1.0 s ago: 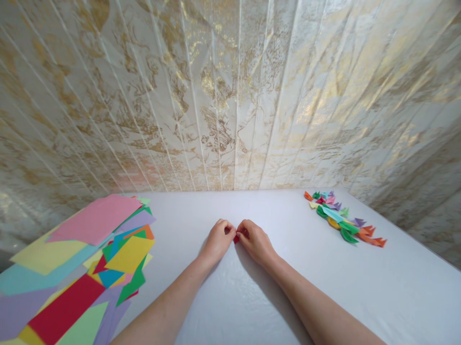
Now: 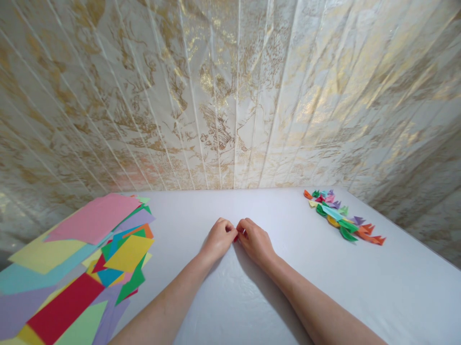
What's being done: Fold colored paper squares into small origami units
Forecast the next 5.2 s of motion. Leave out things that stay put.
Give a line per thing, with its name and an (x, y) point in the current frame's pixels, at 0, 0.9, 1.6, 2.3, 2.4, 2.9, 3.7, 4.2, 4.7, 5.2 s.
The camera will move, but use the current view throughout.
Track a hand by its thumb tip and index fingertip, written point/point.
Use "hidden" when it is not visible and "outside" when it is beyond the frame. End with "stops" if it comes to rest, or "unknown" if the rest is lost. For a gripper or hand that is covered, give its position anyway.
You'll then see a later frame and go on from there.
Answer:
small red origami piece: (236, 237) (236, 235) (238, 233) (237, 234) (238, 234) (237, 234) (237, 232) (238, 233) (236, 227) (238, 231)
right hand: (242, 233)/(238, 235) (242, 234)/(238, 232) (244, 233)/(238, 228) (242, 232)/(239, 233) (243, 233)/(240, 234) (245, 233)/(244, 233) (246, 231)/(243, 232) (246, 231)/(243, 232) (247, 228)/(245, 228) (244, 230)/(242, 230)

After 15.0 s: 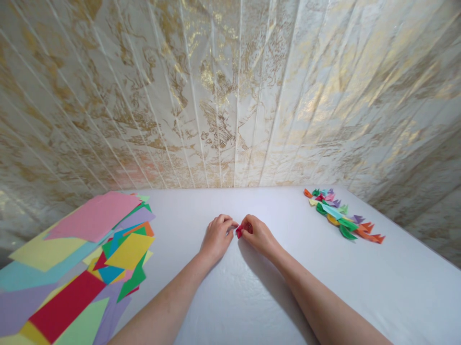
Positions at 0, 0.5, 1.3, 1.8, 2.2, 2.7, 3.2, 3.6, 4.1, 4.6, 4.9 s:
small red origami piece: (240, 231) (239, 232) (340, 216) (360, 199) (345, 195) (338, 195) stops
left hand: (230, 231)/(238, 228) (227, 228)/(235, 226) (229, 224)/(233, 226) (229, 224)/(232, 226) (229, 225)/(233, 227) (229, 225)/(233, 228) (229, 225)/(233, 228) (229, 225)/(233, 228) (228, 221)/(231, 222) (224, 220)/(230, 219) (223, 227)/(229, 224)
right hand: (245, 232)/(242, 231) (246, 231)/(244, 231) (343, 216)/(344, 219) (365, 201)/(364, 202) (350, 196)/(348, 196) (342, 196)/(340, 197) unknown

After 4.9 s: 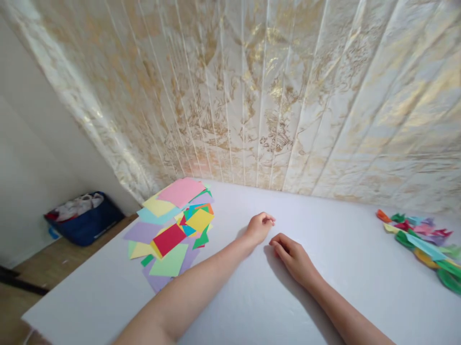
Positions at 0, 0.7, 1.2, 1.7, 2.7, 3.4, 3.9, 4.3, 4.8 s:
yellow paper square: (200, 220) (204, 219) (204, 217) (267, 227) (278, 227) (275, 231) (278, 230) stops
left hand: (268, 223)/(274, 222) (206, 224)/(201, 215) (198, 219)/(201, 218) (262, 223)/(263, 224) (275, 222)/(272, 224) (276, 222)/(276, 227) (274, 221)/(279, 225) (281, 228)/(281, 225) (280, 229)/(281, 226)
right hand: (273, 243)/(273, 252) (273, 244)/(273, 252) (274, 245)/(272, 252) (282, 232)/(280, 232) (297, 232)/(287, 225) (285, 236)/(282, 237) (286, 230)/(292, 241) stops

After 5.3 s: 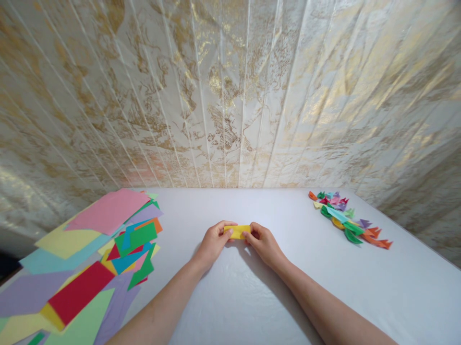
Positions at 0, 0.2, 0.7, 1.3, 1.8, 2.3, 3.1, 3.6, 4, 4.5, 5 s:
right hand: (244, 232)/(250, 239) (244, 233)/(250, 237) (245, 233)/(250, 237) (245, 231)/(249, 230) (246, 229)/(245, 231) (246, 229)/(247, 234) (251, 231)/(250, 235) (253, 233)/(251, 236) (253, 232)/(251, 236) (253, 233)/(251, 233) (252, 233)/(249, 230)

